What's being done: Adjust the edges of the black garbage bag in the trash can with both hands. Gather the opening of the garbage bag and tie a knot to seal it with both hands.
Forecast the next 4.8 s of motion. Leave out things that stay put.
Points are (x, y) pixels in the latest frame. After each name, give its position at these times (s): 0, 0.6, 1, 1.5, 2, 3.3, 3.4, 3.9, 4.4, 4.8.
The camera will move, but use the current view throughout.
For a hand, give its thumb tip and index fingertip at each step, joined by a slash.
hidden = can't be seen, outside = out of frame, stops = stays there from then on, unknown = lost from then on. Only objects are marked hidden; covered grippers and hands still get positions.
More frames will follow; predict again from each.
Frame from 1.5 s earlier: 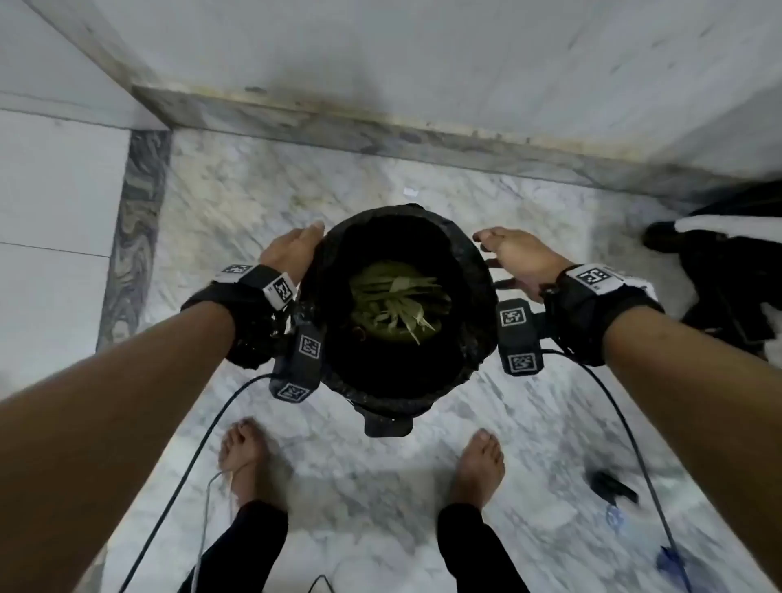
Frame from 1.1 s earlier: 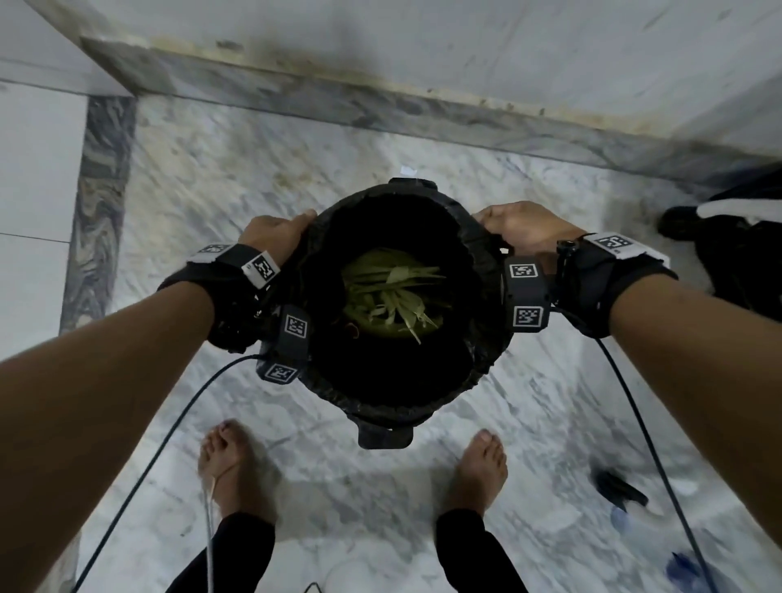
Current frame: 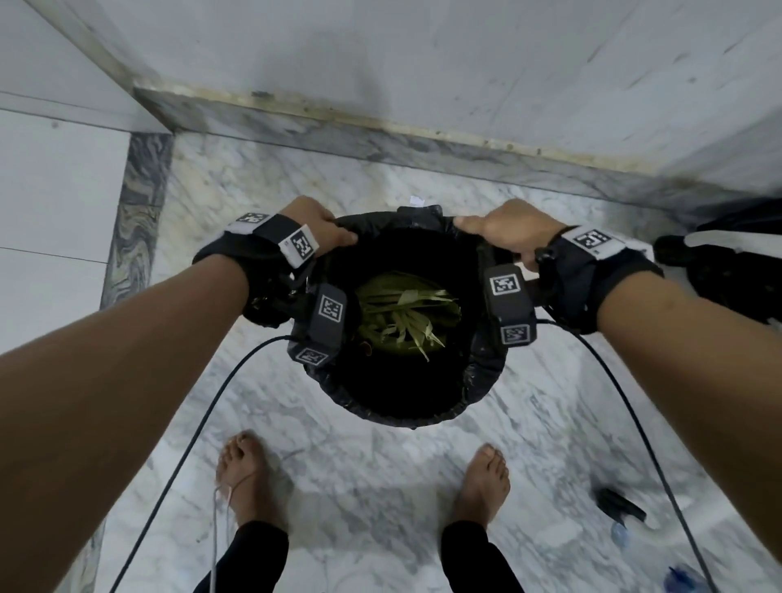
black garbage bag: (403, 318) (407, 327) (408, 322) (404, 332) (411, 337) (427, 335) (422, 337) (409, 346) (412, 358) (406, 333)
left hand: (361, 231)/(342, 239) (332, 254)/(321, 251) (291, 290)/(287, 293) (339, 393)/(329, 390) (378, 417)/(367, 430) (302, 276)/(308, 301) (310, 286)/(336, 303) (395, 356)/(405, 326) (392, 348)/(380, 323) (289, 262)/(319, 273)
right hand: (451, 218)/(481, 240) (500, 289)/(501, 279) (544, 333)/(536, 319) (480, 408)/(496, 412) (430, 428)/(427, 434) (582, 262)/(575, 269) (550, 280)/(528, 273) (415, 371)/(423, 338) (413, 321)/(426, 281) (518, 292)/(487, 297)

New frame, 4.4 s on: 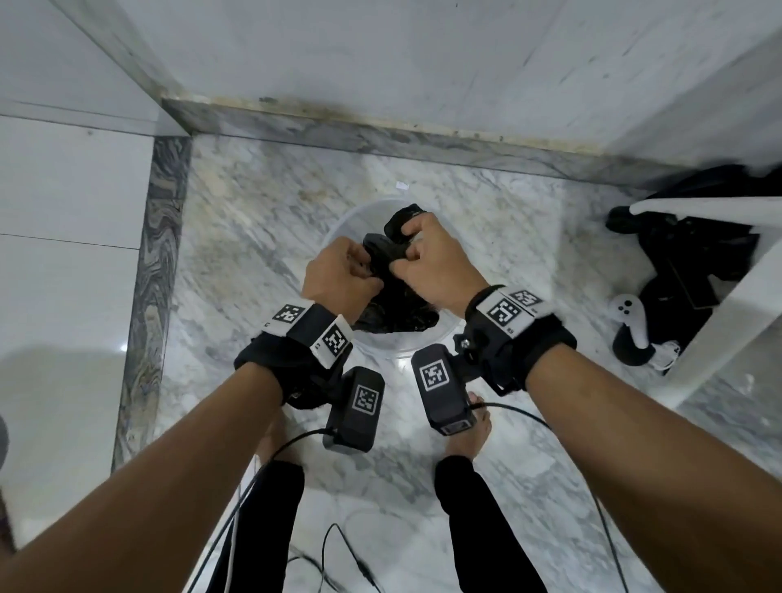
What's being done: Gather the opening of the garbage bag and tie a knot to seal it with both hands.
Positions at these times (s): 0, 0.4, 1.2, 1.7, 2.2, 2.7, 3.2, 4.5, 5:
left hand: (379, 280)/(369, 262) (303, 223)/(324, 232) (323, 210)/(331, 216) (337, 223)/(367, 221) (326, 244)/(346, 226) (375, 229)/(379, 218) (390, 229)/(395, 222) (336, 265)/(330, 267) (330, 283)/(328, 284)
right hand: (393, 259)/(402, 232) (471, 240)/(450, 246) (447, 255)/(463, 267) (422, 264)/(461, 282) (480, 259)/(467, 254) (394, 241)/(401, 224) (375, 263)/(394, 224) (462, 274)/(460, 275) (469, 289)/(459, 287)

